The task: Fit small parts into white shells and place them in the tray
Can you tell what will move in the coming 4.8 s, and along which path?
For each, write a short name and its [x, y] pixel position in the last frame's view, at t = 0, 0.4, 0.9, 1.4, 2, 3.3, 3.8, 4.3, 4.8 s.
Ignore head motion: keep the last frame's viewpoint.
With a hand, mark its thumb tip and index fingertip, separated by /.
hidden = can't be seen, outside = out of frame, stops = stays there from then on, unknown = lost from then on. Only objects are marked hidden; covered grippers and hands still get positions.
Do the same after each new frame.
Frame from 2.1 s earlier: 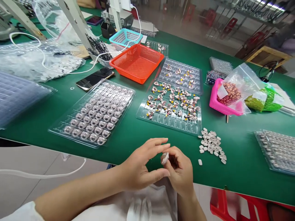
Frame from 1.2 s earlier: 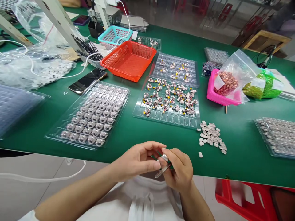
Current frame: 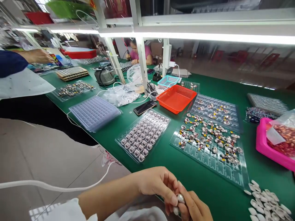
white earbud shell: [178, 204] [160, 114] [167, 119] [169, 122] hidden [167, 120] stops
white earbud shell with yellow part: [182, 144] [182, 144] [182, 144] [182, 144] [182, 144] [182, 142] [196, 177] [206, 198] [200, 192]
metal tweezers: hidden [184, 212] [193, 217] [188, 215] [184, 213] hidden [213, 181] [226, 216] [218, 204]
left hand: [183, 204]/[180, 201] [159, 117]/[159, 117] [164, 120]/[164, 122] [168, 123]/[168, 121] [165, 120]/[164, 117] [176, 171]/[181, 167] [188, 181]/[190, 173] [206, 201]/[202, 199] [200, 196]/[199, 193]
right hand: [181, 203]/[179, 183] [182, 194]/[178, 180] [191, 202]/[185, 191] [186, 200]/[181, 192] [182, 200]/[178, 192] [181, 142]/[182, 142] [198, 177]/[197, 176] [208, 206]/[207, 204] [205, 197]/[201, 198]

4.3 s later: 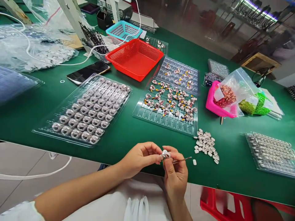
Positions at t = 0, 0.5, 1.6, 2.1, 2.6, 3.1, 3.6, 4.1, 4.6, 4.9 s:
white earbud shell with yellow part: [165, 155] [162, 151] [164, 157] [162, 156] [161, 155] [160, 154] [160, 157] [161, 156] [160, 156] [157, 158]
metal tweezers: [179, 160] [174, 154] [174, 155] [174, 157] [172, 155] [171, 164] [172, 161] [174, 161] [172, 164] [170, 165]
left hand: [164, 158]/[162, 156] [161, 154]/[160, 152] [165, 162]/[164, 151] [163, 157]/[161, 153] [161, 157]/[162, 153] [161, 155]/[161, 149] [160, 158]/[162, 157] [160, 157]/[162, 156] [159, 157]/[162, 156] [158, 161]/[159, 159]
right hand: [167, 159]/[167, 157] [165, 154]/[162, 155] [168, 155]/[165, 161] [166, 156]/[162, 156] [164, 154]/[161, 155] [163, 159]/[161, 155] [162, 161]/[160, 156] [162, 158]/[161, 154] [161, 159]/[160, 155] [159, 161]/[156, 158]

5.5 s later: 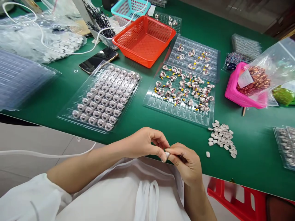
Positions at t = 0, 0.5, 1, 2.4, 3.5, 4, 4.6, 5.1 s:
white earbud shell with yellow part: [167, 154] [170, 147] [165, 159] [168, 147] [170, 149] [171, 149] [172, 155] [172, 148]
metal tweezers: [181, 158] [177, 159] [172, 161] [186, 150] [180, 148] [181, 149] [183, 150] [183, 149]
left hand: [168, 161]/[168, 151] [170, 153]/[167, 151] [169, 166]/[169, 160] [165, 145]/[173, 145] [167, 155]/[173, 154] [166, 151]/[179, 150] [171, 156]/[180, 155] [171, 149]/[176, 145]
right hand: [168, 155]/[165, 153] [176, 149]/[171, 143] [173, 154]/[164, 153] [177, 148]/[173, 147] [169, 154]/[170, 156] [169, 151]/[173, 155] [173, 155]/[171, 157] [173, 152]/[171, 150]

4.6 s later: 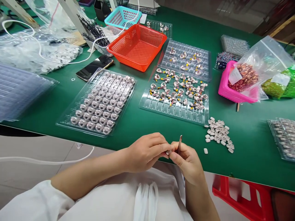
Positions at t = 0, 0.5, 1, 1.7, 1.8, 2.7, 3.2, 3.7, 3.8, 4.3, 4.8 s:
white earbud shell with yellow part: [168, 152] [169, 146] [167, 147] [165, 140] [165, 142] [166, 144] [167, 146] [165, 146] [166, 146] [164, 145] [164, 150]
metal tweezers: [179, 147] [180, 146] [174, 142] [174, 146] [174, 145] [181, 151] [178, 150] stops
left hand: [168, 154]/[176, 151] [168, 147]/[172, 143] [168, 148]/[172, 147] [169, 141]/[170, 137] [168, 141]/[170, 138] [172, 143]/[170, 142] [167, 145]/[170, 143] [169, 151]/[169, 144] [169, 151]/[169, 144] [168, 149]/[168, 145] [170, 154]/[167, 147]
right hand: [170, 153]/[169, 155] [170, 150]/[168, 149] [170, 144]/[169, 151] [170, 146]/[167, 142] [171, 145]/[168, 143] [173, 148]/[172, 146] [172, 148]/[172, 149] [171, 149]/[169, 147] [172, 150]/[168, 147] [169, 150]/[165, 148] [168, 154]/[165, 154]

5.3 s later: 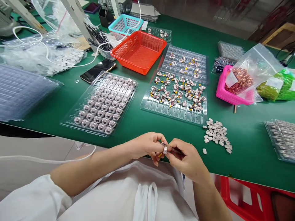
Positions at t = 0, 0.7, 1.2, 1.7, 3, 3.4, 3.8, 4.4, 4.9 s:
white earbud shell with yellow part: [165, 150] [170, 141] [167, 141] [167, 141] [164, 142] [164, 140] [167, 142] [165, 143] [165, 144]
metal tweezers: [177, 152] [178, 139] [175, 138] [174, 141] [172, 137] [167, 148] [167, 153] [164, 155] [163, 155]
left hand: [172, 153]/[166, 148] [168, 145]/[168, 144] [163, 143]/[167, 145] [165, 144]/[168, 144] [161, 145]/[165, 145] [164, 144]/[164, 142] [167, 147]/[167, 143] [166, 142]/[166, 142] [169, 144]/[167, 143]
right hand: [168, 153]/[165, 156] [170, 142]/[170, 144] [168, 140]/[167, 144] [169, 143]/[167, 146] [166, 143]/[166, 147] [169, 147]/[163, 146] [170, 149]/[164, 147] stops

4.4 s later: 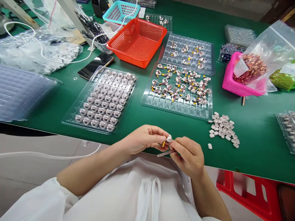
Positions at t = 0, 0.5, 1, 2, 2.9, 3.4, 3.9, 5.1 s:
metal tweezers: [168, 152] [166, 152] [165, 154] [199, 154] [194, 153] [194, 149] [195, 147] [183, 141]
left hand: [169, 138]/[169, 138] [172, 140]/[170, 139] [173, 143]/[172, 140] [171, 137]/[171, 131] [169, 137]/[170, 131] [168, 137]/[169, 133] [170, 140]/[172, 138] [172, 139]/[176, 136]
right hand: [174, 147]/[167, 142] [174, 147]/[165, 144] [174, 148]/[166, 147] [190, 152]/[191, 145] [184, 150]/[183, 145] [184, 147]/[183, 142] [189, 147]/[185, 144] [172, 141]/[173, 139]

